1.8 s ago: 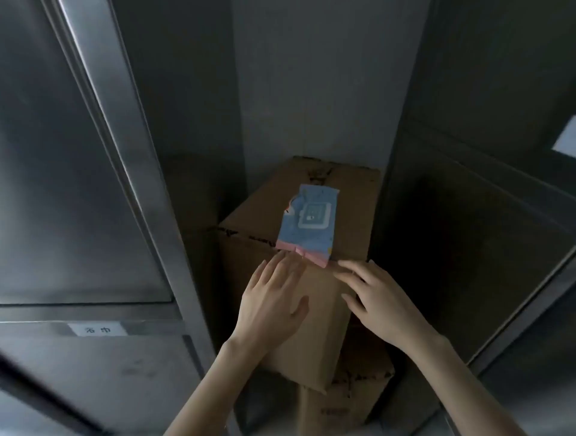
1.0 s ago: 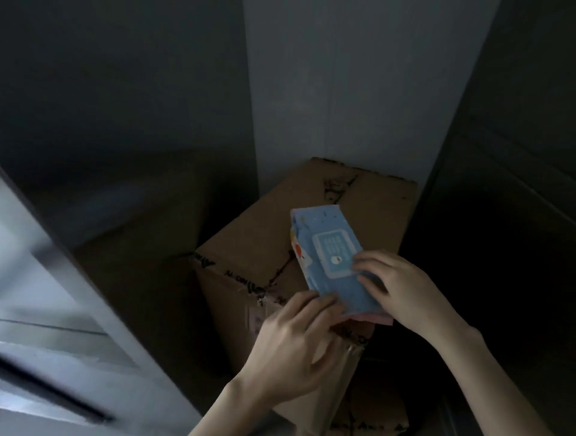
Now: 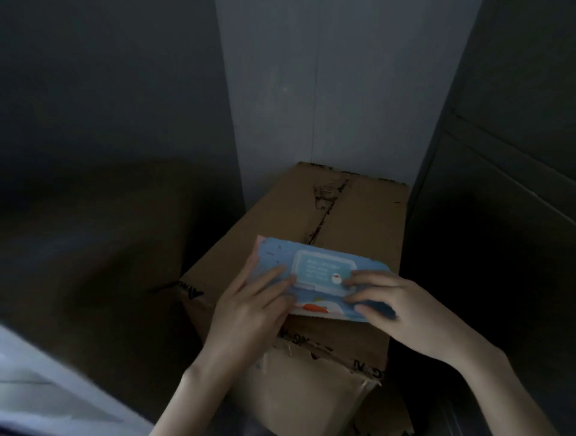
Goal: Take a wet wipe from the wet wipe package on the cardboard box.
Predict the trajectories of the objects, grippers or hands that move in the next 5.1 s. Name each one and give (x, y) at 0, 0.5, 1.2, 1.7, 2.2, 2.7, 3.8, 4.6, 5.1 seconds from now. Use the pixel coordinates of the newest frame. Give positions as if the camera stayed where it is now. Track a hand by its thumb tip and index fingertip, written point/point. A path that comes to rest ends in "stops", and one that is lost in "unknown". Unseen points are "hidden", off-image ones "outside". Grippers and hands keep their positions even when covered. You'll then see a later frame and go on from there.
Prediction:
blue wet wipe package: (322, 280) (311, 289) (312, 291) (316, 291) (314, 289) (315, 290) (311, 290) stops
left hand: (290, 305)/(289, 305) (311, 287)/(299, 245) (310, 297)/(289, 248) (299, 318)/(298, 274) (305, 286)/(300, 247) (308, 292)/(298, 253) (319, 294)/(309, 253) (328, 291)/(314, 250) (331, 293)/(313, 248)
right hand: (352, 306)/(338, 300) (321, 305)/(326, 286) (325, 251)/(333, 269) (337, 276)/(334, 269) (319, 286)/(297, 272) (325, 272)/(325, 277) (316, 280)/(314, 282) (336, 263)/(335, 272) (324, 279)/(326, 270)

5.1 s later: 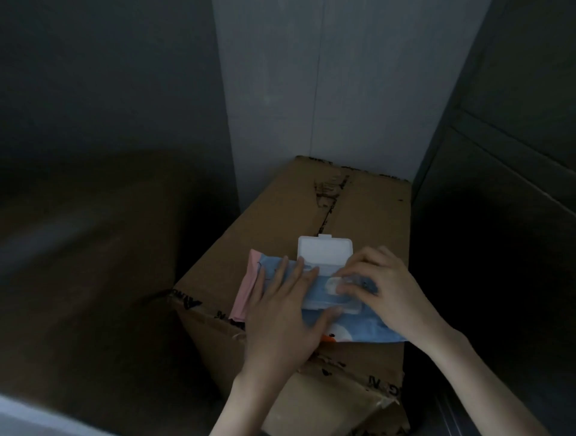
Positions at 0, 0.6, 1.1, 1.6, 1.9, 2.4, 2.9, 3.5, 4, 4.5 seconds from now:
blue wet wipe package: (322, 299) (322, 291) (332, 293) (333, 291) (334, 288) (333, 285) (337, 285) (332, 286) (330, 288) (329, 283)
white wet wipe: (334, 285) (338, 273) (358, 271) (361, 261) (377, 246) (386, 247) (400, 250) (376, 291) (369, 280) (420, 290)
left hand: (344, 304)/(320, 253) (346, 295)/(319, 253) (350, 297)/(329, 260) (349, 296)/(327, 258) (350, 297)/(328, 259) (348, 295)/(326, 259) (354, 297)/(330, 263) (351, 302)/(327, 263) (354, 300)/(329, 263) (331, 290)/(316, 252)
right hand: (334, 287)/(334, 276) (354, 250)/(354, 255) (395, 251)/(386, 252) (400, 235)/(392, 236) (423, 213)/(418, 210) (436, 211)/(432, 207) (459, 212)/(452, 208) (384, 300)/(377, 277) (388, 274)/(382, 278) (424, 277)/(413, 263)

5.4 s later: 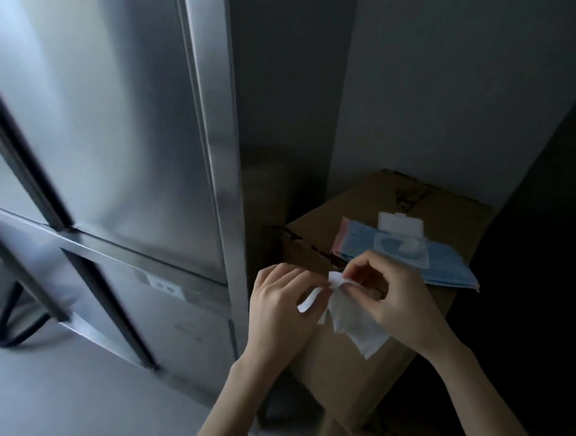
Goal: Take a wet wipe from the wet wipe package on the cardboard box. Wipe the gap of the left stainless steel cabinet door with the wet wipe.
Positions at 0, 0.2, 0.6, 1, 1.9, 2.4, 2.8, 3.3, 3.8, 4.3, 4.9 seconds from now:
white wet wipe: (349, 310) (281, 335) (95, 362) outside outside outside outside outside outside outside outside
left hand: (328, 289)/(325, 284) (250, 303)/(250, 300) (100, 366)/(105, 358) outside/(3, 347) outside outside outside outside outside outside outside
right hand: (339, 288)/(340, 278) (284, 318)/(285, 305) (77, 361)/(100, 347) outside/(9, 322) outside outside outside outside outside outside outside

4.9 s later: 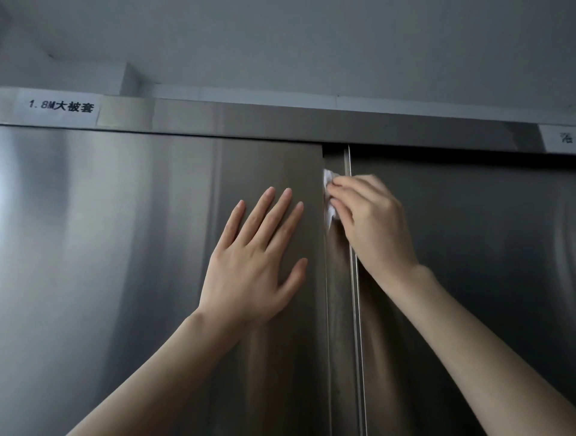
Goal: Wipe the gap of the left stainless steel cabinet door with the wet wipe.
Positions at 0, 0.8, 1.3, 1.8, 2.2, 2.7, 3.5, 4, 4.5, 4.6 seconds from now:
white wet wipe: (330, 194) (333, 207) (343, 418) outside outside outside outside outside outside outside
left hand: (303, 257)/(295, 205) (297, 349)/(295, 283) outside/(281, 421) outside/(279, 419) outside outside outside outside outside outside
right hand: (338, 203)/(333, 189) (343, 204)/(337, 210) (350, 411)/(343, 410) outside outside outside outside outside outside outside

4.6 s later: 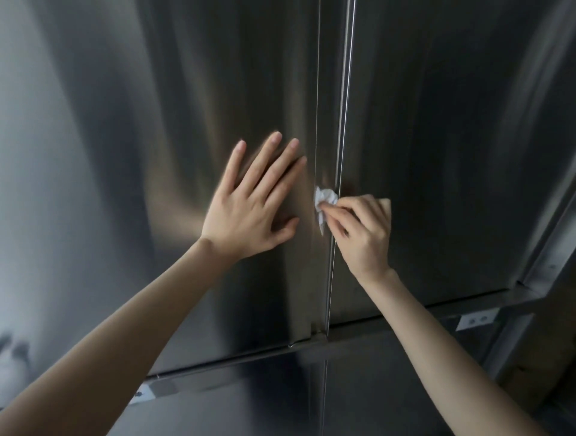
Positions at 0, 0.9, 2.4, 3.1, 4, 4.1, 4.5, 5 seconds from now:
white wet wipe: (324, 205) (320, 249) (444, 207) outside outside outside outside outside
stainless steel sliding cabinet door: (455, 135) (455, 135) (455, 135) (455, 135) (455, 135) (455, 135) (455, 135) (521, 62)
left hand: (292, 210)/(298, 150) (279, 295)/(298, 251) (371, 261)/(398, 222) (520, 218)/(539, 174) (516, 162)/(535, 131) (517, 161)/(537, 130) (533, 160)/(566, 128) outside/(570, 159)
right hand: (328, 202)/(328, 204) (329, 242)/(327, 245) (470, 206)/(462, 208) outside outside outside outside outside

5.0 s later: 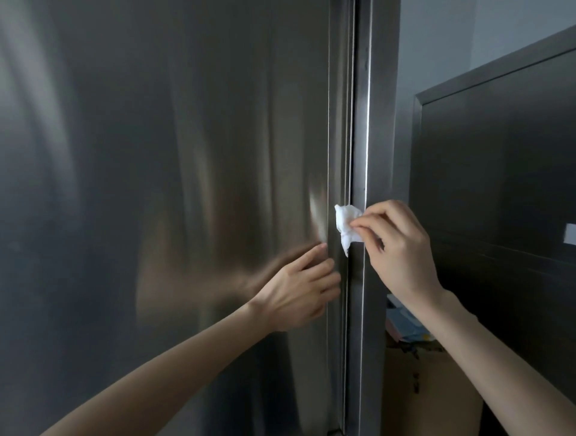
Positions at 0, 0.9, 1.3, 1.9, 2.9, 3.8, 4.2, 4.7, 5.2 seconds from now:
white wet wipe: (347, 226) (167, 175) (164, 162) (139, 25) outside (193, 203) (200, 288) (178, 253) (184, 315)
stainless steel sliding cabinet door: (176, 207) (101, 226) (105, 206) (95, 190) stops
left hand: (320, 297)/(319, 287) (184, 300)/(201, 288) (140, 202)/(124, 154) (142, 160)/(127, 102) (134, 93)/(117, 30) (163, 236)/(147, 188) (173, 273)/(156, 226) (172, 271)/(153, 226) (161, 296)/(135, 252)
right hand: (367, 218)/(362, 221) (186, 169)/(184, 174) (168, 171)/(175, 162) (140, 53)/(147, 34) outside (208, 197)/(202, 194) (208, 284)/(206, 279) (203, 244)/(193, 241) (202, 313)/(196, 307)

